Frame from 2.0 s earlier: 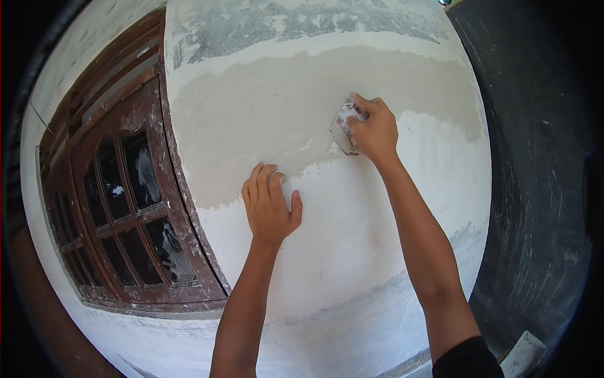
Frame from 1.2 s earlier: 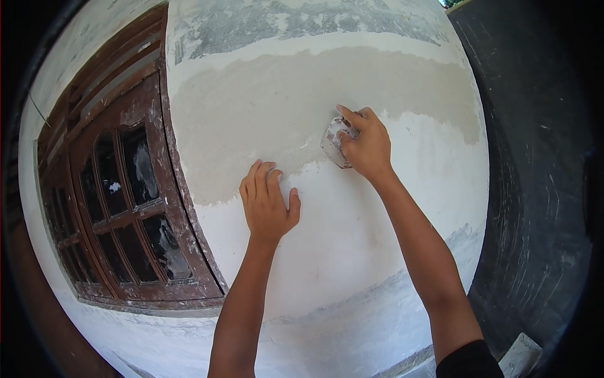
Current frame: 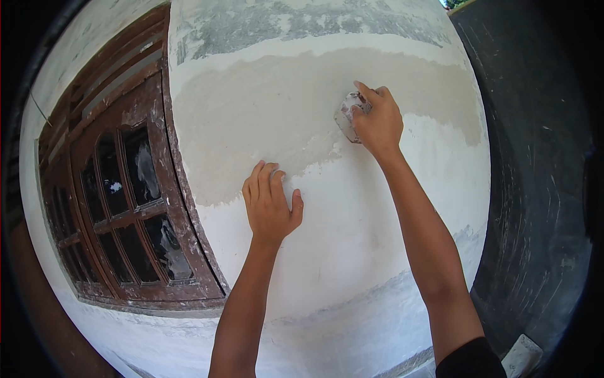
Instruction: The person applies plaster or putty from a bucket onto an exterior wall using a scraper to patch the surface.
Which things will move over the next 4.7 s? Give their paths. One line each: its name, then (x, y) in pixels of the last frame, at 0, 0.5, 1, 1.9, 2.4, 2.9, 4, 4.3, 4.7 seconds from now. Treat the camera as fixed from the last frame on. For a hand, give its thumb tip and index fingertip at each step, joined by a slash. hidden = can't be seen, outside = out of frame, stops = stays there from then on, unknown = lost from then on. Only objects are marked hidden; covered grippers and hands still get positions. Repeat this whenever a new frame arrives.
plaster-stained flat scraper: (352, 116) (342, 138) (334, 145) (359, 129) (353, 131) (362, 136) (330, 152) (337, 140) (367, 132)
right hand: (346, 116)/(344, 91) (351, 129)/(351, 105) (348, 135)/(349, 109) (360, 124)/(366, 101) (357, 124)/(363, 101) (360, 132)/(363, 107) (345, 143)/(350, 117) (353, 131)/(361, 107) (370, 127)/(378, 105)

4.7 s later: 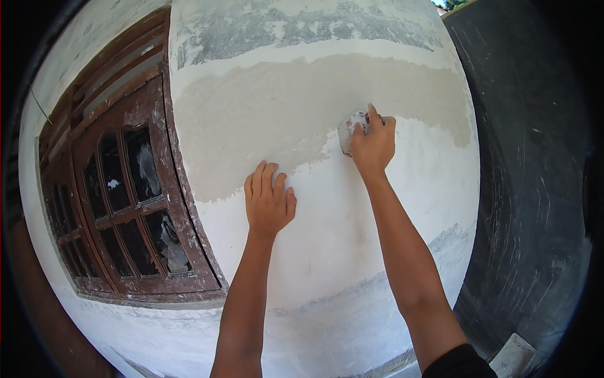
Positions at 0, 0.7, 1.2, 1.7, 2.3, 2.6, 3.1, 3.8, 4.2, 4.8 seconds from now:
plaster-stained flat scraper: (355, 133) (426, 172) (492, 208) (544, 275) (546, 338) (528, 363) outside outside outside outside
left hand: (288, 189)/(282, 175) (392, 205)/(385, 191) (466, 225)/(462, 213) (524, 272)/(524, 264) (523, 340)/(527, 332) (506, 363)/(511, 354) outside outside outside unknown
right hand: (358, 129)/(366, 108) (440, 164)/(440, 142) (504, 202)/(502, 182) (554, 273)/(559, 253) unknown

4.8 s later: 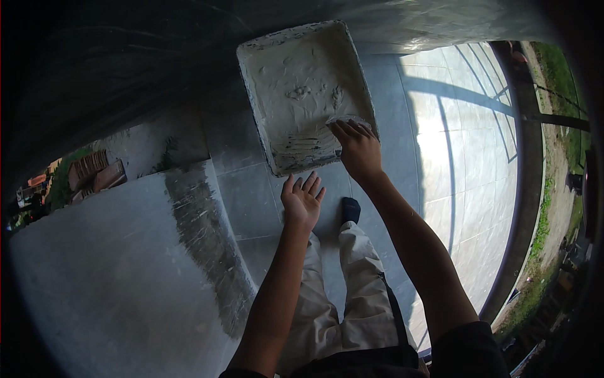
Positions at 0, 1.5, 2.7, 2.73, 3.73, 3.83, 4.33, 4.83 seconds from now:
plaster-stained flat scraper: (348, 127) (337, 134) (325, 139) (325, 139) (333, 127) (327, 128) (218, 138) hidden
right hand: (344, 140)/(333, 126) (339, 125)/(327, 109) (325, 128)/(311, 120) (324, 127)/(310, 120) (336, 114)/(322, 102) (333, 113)/(320, 101) (238, 112)/(226, 96) unknown

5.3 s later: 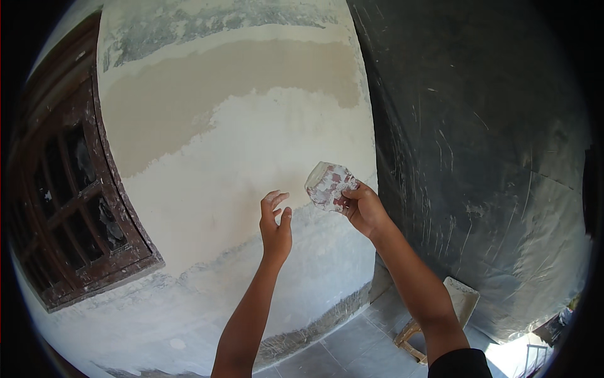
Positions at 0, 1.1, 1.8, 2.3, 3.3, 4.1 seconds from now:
plaster-stained flat scraper: (331, 187) (225, 122) (242, 139) (213, 121) (233, 92) (214, 118)
left hand: (286, 208)/(278, 192) (193, 150)/(183, 131) (199, 150)/(189, 134) stops
right hand: (344, 191)/(335, 179) (242, 134)/(229, 116) (248, 160)/(238, 144) (219, 119)/(207, 99) (235, 91)/(231, 72) (219, 115)/(214, 95)

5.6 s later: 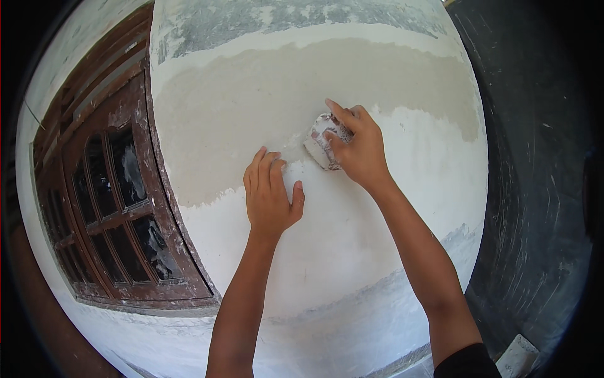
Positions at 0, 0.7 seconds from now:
plaster-stained flat scraper: (326, 142) (338, 118)
right hand: (334, 137)/(328, 109) (351, 108)/(351, 81)

